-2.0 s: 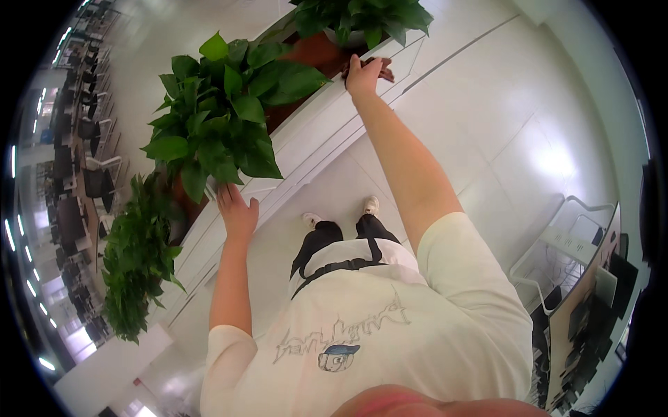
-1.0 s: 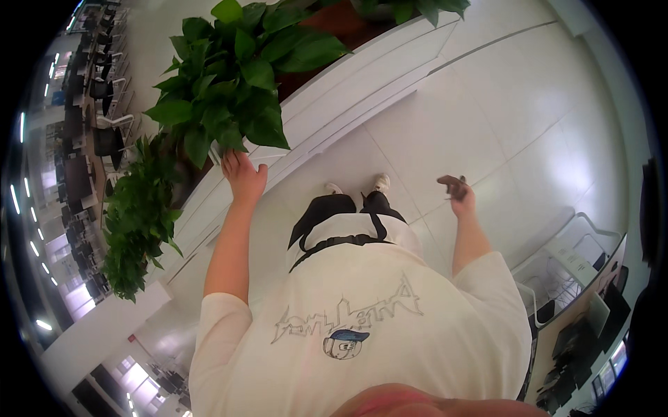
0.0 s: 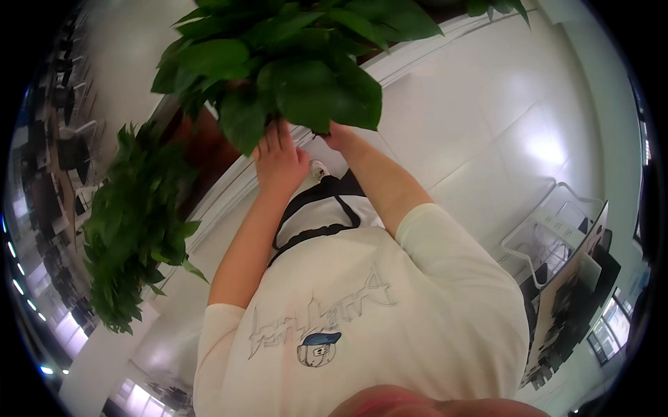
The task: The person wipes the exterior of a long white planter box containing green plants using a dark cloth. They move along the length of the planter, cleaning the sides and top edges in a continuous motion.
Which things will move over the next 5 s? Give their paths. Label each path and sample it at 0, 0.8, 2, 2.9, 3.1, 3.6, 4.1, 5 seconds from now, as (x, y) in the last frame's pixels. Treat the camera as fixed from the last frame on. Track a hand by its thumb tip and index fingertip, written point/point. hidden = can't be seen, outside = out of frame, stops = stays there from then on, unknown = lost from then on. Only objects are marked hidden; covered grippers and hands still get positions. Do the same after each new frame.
dark brown cloth: (318, 132) (322, 123) (318, 137) (342, 111) (340, 112) (341, 112) (344, 109) (334, 115)
left hand: (294, 151)/(279, 121) (267, 158)/(242, 133) (271, 156)/(242, 133) (270, 155)/(243, 134) (275, 151)/(251, 130) (277, 153)/(267, 136) (278, 151)/(264, 134) (273, 153)/(264, 131)
right hand: (322, 104)/(319, 103) (315, 134)/(324, 117) (328, 144)/(321, 136) (334, 127)/(334, 113) (331, 127)/(329, 119) (343, 123)/(337, 117) stops

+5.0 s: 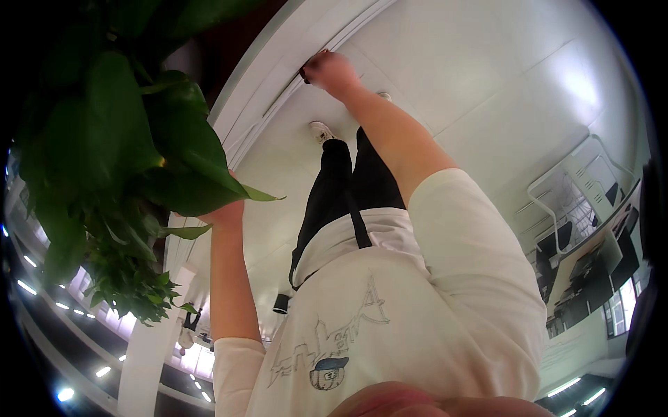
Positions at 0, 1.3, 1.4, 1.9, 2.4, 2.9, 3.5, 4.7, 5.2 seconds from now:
dark brown cloth: (312, 66) (281, 117) (271, 109) (300, 73) (338, 33) outside (316, 80) (316, 25) outside
left hand: (219, 165)/(190, 159) (237, 159)/(209, 143) (240, 158)/(210, 138) (248, 149)/(215, 120) (243, 147)/(202, 124) (238, 157)/(196, 139) (250, 154)/(206, 131) (234, 155)/(202, 142) (230, 144)/(202, 136)
right hand: (323, 75)/(319, 66) (264, 120)/(255, 121) (271, 106)/(262, 111) (277, 85)/(253, 90) (298, 19)/(287, 21) outside (323, 46)/(305, 58) outside outside

